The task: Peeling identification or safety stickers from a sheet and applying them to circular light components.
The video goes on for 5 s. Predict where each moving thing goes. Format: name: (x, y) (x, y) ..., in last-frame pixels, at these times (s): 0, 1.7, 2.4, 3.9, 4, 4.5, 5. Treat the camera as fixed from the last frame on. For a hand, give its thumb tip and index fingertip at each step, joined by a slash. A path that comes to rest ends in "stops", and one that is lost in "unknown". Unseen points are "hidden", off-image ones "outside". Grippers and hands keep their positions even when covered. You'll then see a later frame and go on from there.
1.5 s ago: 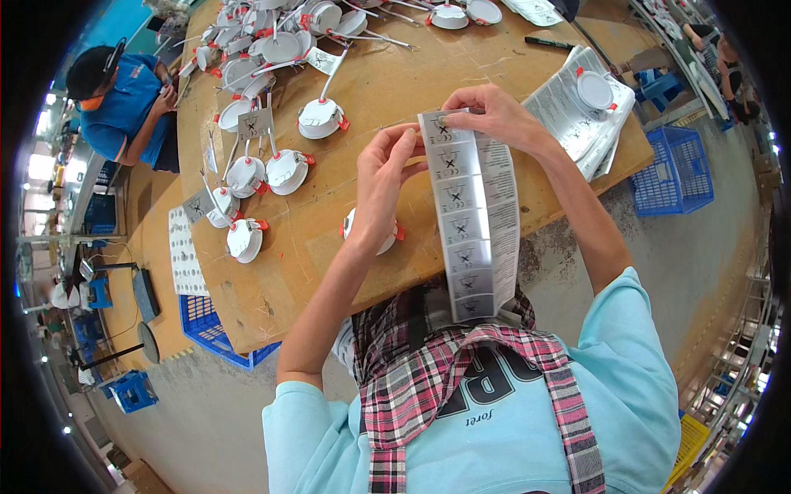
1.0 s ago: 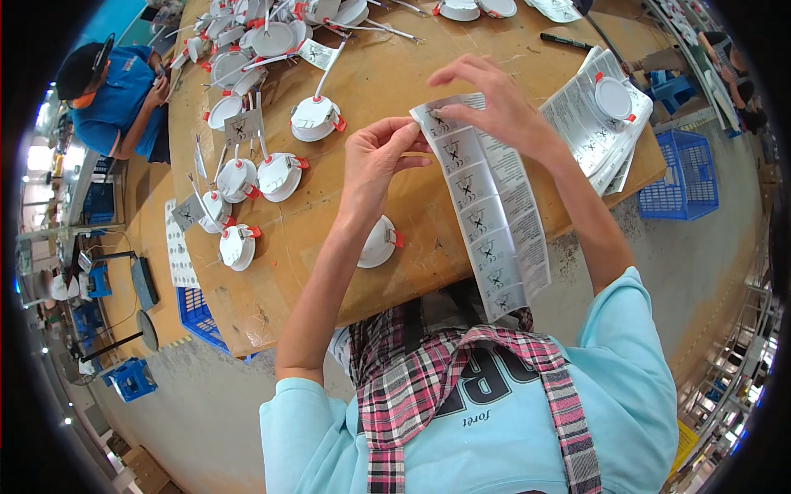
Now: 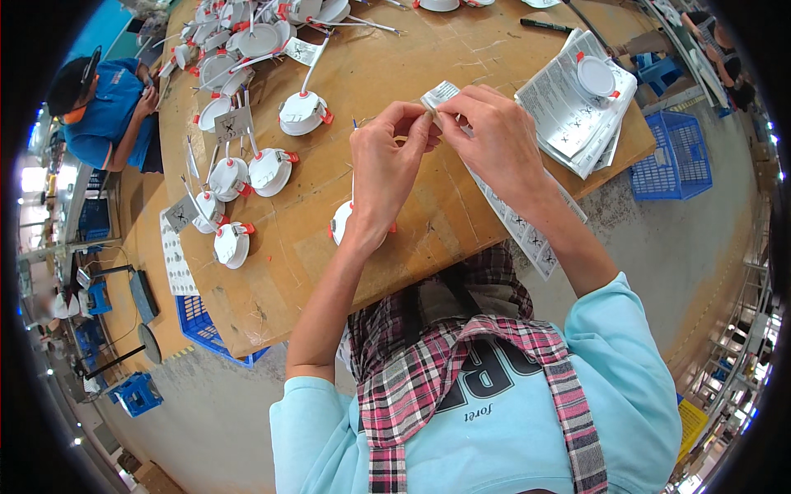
long sheet of silver stickers: (509, 210) (449, 164) stops
silver safety sticker: hidden (410, 149) (361, 188) (355, 150) stops
left hand: (430, 117)/(431, 115) (405, 140)/(414, 126) (299, 183)/(321, 148) (328, 141)/(337, 145) (327, 142)/(338, 145) (342, 153)/(342, 143) (347, 152)/(349, 141)
right hand: (448, 116)/(450, 116) (458, 154)/(451, 125) (383, 177)/(379, 171) (369, 141)/(370, 138) (368, 142)/(370, 138) (368, 143)/(368, 135) (358, 133)/(369, 130)

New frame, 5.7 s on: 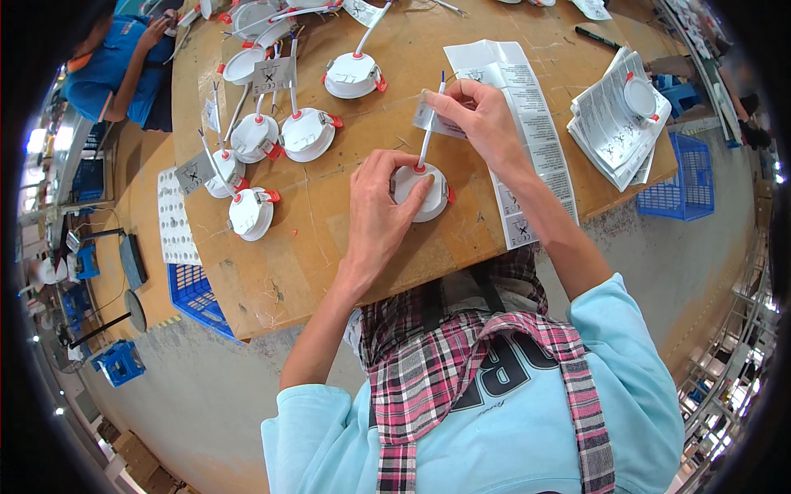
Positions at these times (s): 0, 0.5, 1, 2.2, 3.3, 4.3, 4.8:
white round downlight with red clips: (420, 193) (444, 204) (433, 207) (434, 198) (438, 196) (431, 203) (340, 152)
silver safety sticker: (438, 116) (429, 126) (428, 131) (438, 120) (440, 119) (385, 127) (313, 86)
left hand: (425, 180)/(414, 166) (447, 192)/(432, 176) (410, 127)/(423, 93) (409, 119)/(423, 114) (412, 113)/(422, 112) (365, 112)/(367, 113) (360, 161)/(352, 134)
right hand: (430, 97)/(437, 109) (433, 110)/(448, 107) (441, 117)/(444, 114) (457, 113)/(461, 104) (457, 107)/(461, 101) (421, 117)/(424, 121) (452, 116)/(459, 91)

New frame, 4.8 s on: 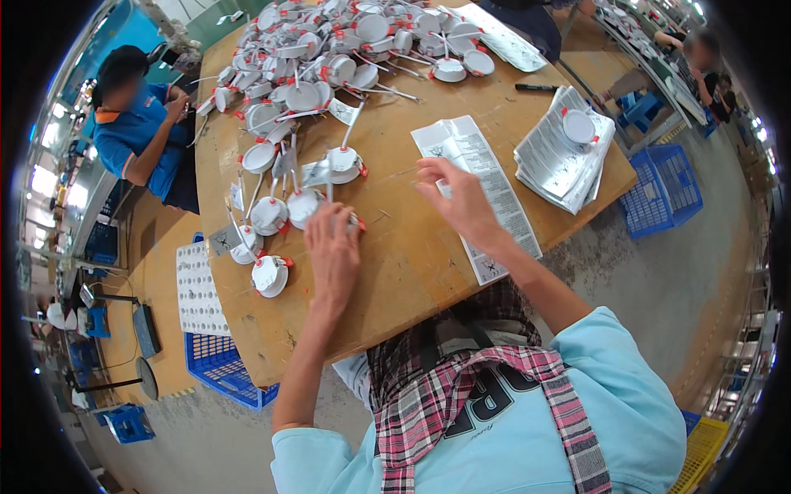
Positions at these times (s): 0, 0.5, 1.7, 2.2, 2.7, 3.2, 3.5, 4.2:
long sheet of silver stickers: (484, 191) (484, 191) (484, 191) (484, 191) (484, 191) (484, 191) (484, 191) (473, 223)
white round downlight with red clips: (340, 224) (318, 219) stops
white round downlight with red clips: hidden hidden (398, 216) (384, 263) (389, 258) (386, 270) stops
left hand: (357, 231)/(349, 210) (424, 160)/(424, 143) (358, 156)/(377, 160) (378, 189)/(390, 186) (410, 262)/(374, 225) (404, 271)/(385, 243) (404, 272)/(387, 243) (427, 161)/(412, 158)
right hand: (421, 187)/(425, 166) (478, 231)/(487, 209) (413, 220)/(409, 190) (387, 252)/(380, 233) (382, 177)/(377, 198) (382, 190)/(365, 201) (383, 182)/(369, 196) (466, 207)/(463, 187)

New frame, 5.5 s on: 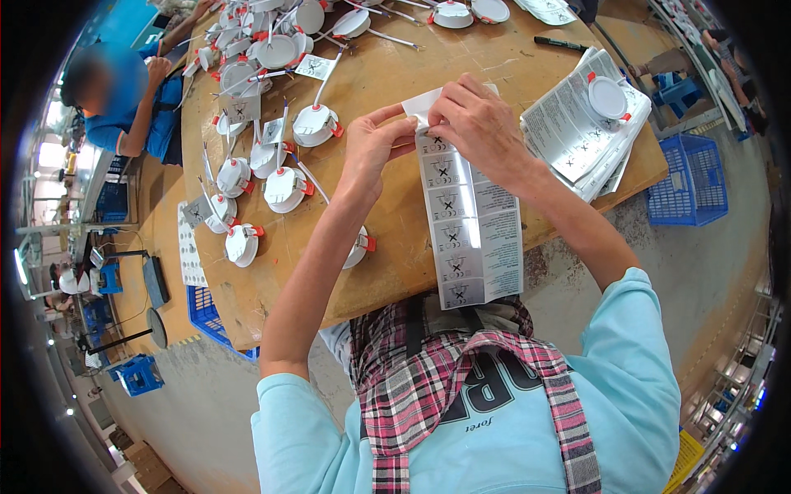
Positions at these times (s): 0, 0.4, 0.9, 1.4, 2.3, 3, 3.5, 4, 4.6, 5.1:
long sheet of silver stickers: (470, 204) (470, 202) (472, 204) (471, 178) (453, 189) stops
silver safety sticker: (429, 126) (428, 123) (435, 123) (470, 117) (430, 173) (379, 193) (363, 187) (369, 89) (337, 111) (315, 127)
left hand: (413, 117)/(413, 108) (414, 115)/(413, 107) (416, 114)/(418, 107) (419, 101)/(414, 95) (431, 178)/(435, 161) (353, 240)/(321, 214) (324, 190)/(337, 177) (340, 212)/(340, 195) (353, 217)/(345, 209) (353, 205)/(358, 193)
right hand: (436, 132)/(445, 122) (436, 130)/(443, 120) (439, 131)/(444, 119) (476, 141)/(485, 130) (446, 155)/(440, 110) (410, 186)/(410, 178) (382, 190)/(382, 183) (358, 120)/(368, 84) (338, 165)/(359, 117) (325, 174)/(336, 134)

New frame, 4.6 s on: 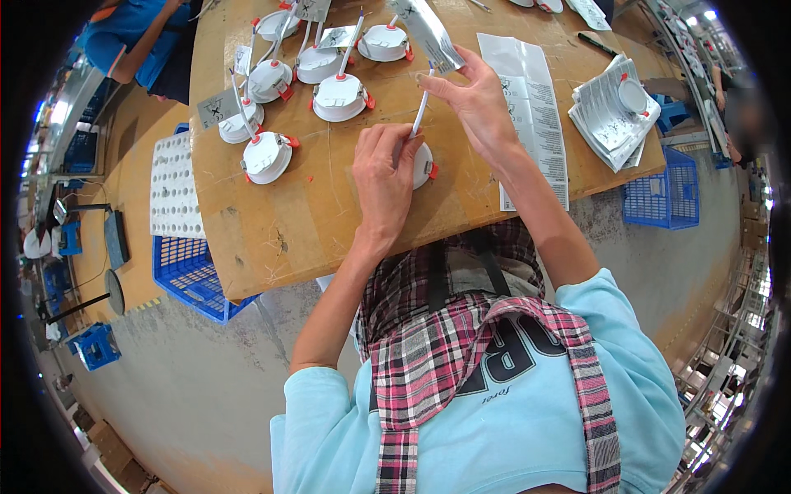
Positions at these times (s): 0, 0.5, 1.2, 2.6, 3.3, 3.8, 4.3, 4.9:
white round downlight with red clips: (414, 164) (419, 172) (428, 170) (428, 170) (428, 170) (428, 170) (433, 163) (433, 171)
silver safety sticker: (428, 33) (404, 40) (446, 118) (420, 103) (417, 105) (424, 110) (438, 96) (435, 105)
left hand: (418, 140)/(412, 129) (427, 125)/(429, 116) (364, 103)/(391, 95) (385, 98)/(393, 98) (398, 106)/(397, 99) (402, 108)/(402, 99) (449, 184)/(431, 141) (429, 172)/(419, 137)
right hand: (420, 82)/(440, 47) (410, 84)/(415, 56) (476, 109)/(470, 89) (446, 96)/(459, 65) (452, 94)/(460, 67) (420, 101)/(432, 90) (443, 97)/(453, 93) (448, 87)/(450, 77)

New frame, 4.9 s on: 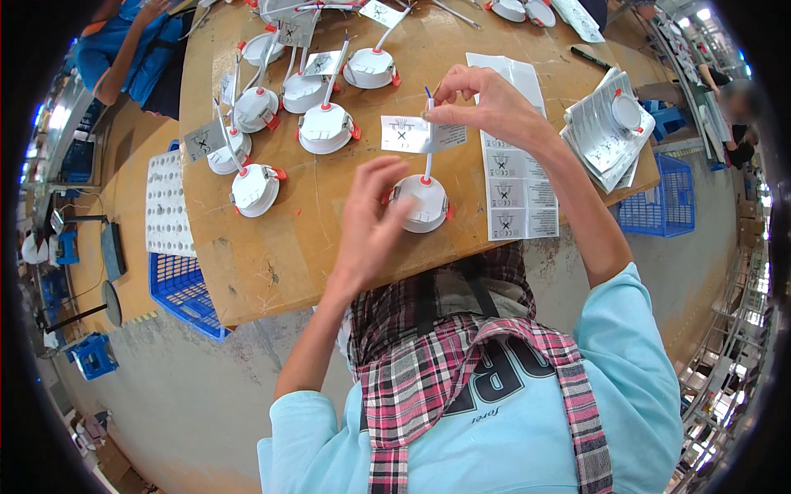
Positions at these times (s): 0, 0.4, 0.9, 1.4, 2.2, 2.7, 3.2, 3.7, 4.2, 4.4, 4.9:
white round downlight with red clips: (419, 204) (415, 206) (417, 203) (424, 200) (431, 190) (431, 187) (433, 186) (433, 186) (437, 184) (437, 183) (442, 180)
silver safety sticker: (421, 133) (435, 141) (423, 132) (418, 142) (436, 134) (441, 122) (445, 120) (446, 117) stops
left hand: (416, 203)/(405, 166) (437, 124)/(456, 107) (388, 172)/(377, 143) (386, 156)/(384, 124) (432, 118)/(442, 118) (424, 118)/(436, 112) (426, 119)/(439, 111) (424, 116)/(439, 110) (421, 104)/(437, 104) (433, 111)/(436, 110) (408, 93)/(424, 101)
right hand: (434, 115)/(437, 102) (433, 131)/(439, 125) (432, 146)/(443, 121) (439, 142)/(448, 133) (462, 143)/(462, 131) (465, 123)/(459, 116) (468, 116)/(466, 108) (470, 114)/(466, 108) (468, 115)/(466, 108) (465, 115)/(462, 109) (464, 110)/(460, 112)

